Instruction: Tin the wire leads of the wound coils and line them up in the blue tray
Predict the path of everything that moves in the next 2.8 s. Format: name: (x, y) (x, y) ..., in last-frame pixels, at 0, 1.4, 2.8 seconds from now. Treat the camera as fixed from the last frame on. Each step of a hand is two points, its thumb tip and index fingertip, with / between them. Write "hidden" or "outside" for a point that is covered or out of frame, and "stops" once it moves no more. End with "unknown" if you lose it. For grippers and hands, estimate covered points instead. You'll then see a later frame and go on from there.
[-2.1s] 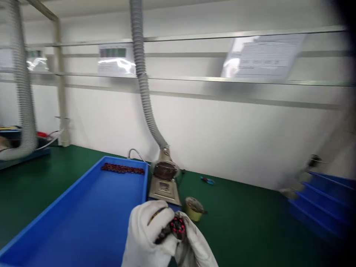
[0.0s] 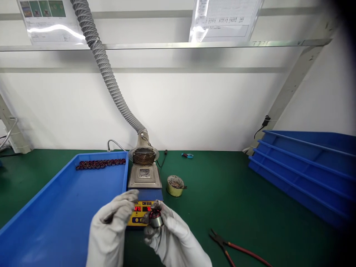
left hand: (132, 205)/(133, 205) (139, 224)/(143, 213) (150, 213)/(148, 207)
right hand: (161, 209)/(155, 207) (160, 213)/(152, 207) (154, 234)/(155, 230)

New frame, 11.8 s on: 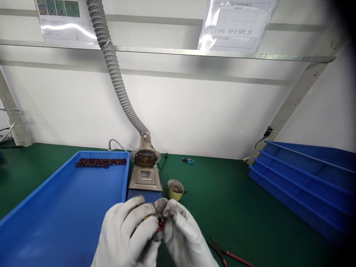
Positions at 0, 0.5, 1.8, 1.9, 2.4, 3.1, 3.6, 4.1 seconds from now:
wound toroidal coil: (159, 225) (154, 228) (155, 217) (155, 221) (154, 226) (155, 231) (147, 229) (147, 228)
left hand: (148, 226)/(155, 221) (149, 229)/(158, 214) (142, 230)/(147, 205) (149, 234)/(156, 210) (137, 227)/(142, 216) (143, 234)/(149, 232) (146, 212)/(151, 208) (130, 214)/(130, 209)
right hand: (169, 211)/(166, 213) (150, 221)/(150, 210) (164, 218)/(157, 212) (164, 218)/(159, 213) (161, 223)/(151, 211) (159, 223)/(152, 212) (146, 238)/(146, 236) (149, 237)/(151, 236)

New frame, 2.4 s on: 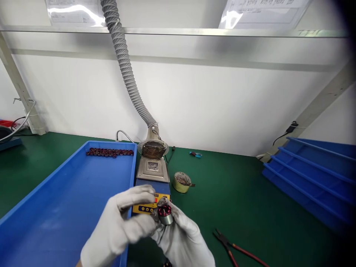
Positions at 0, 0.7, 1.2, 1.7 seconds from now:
wound toroidal coil: (165, 214) (166, 219) (158, 217) (158, 216)
left hand: (148, 214)/(154, 204) (154, 221)/(162, 221) (158, 201)/(162, 198) (141, 202)/(141, 197)
right hand: (173, 213)/(162, 200) (170, 213)/(163, 201) (156, 225)/(158, 224) (159, 224)/(163, 224)

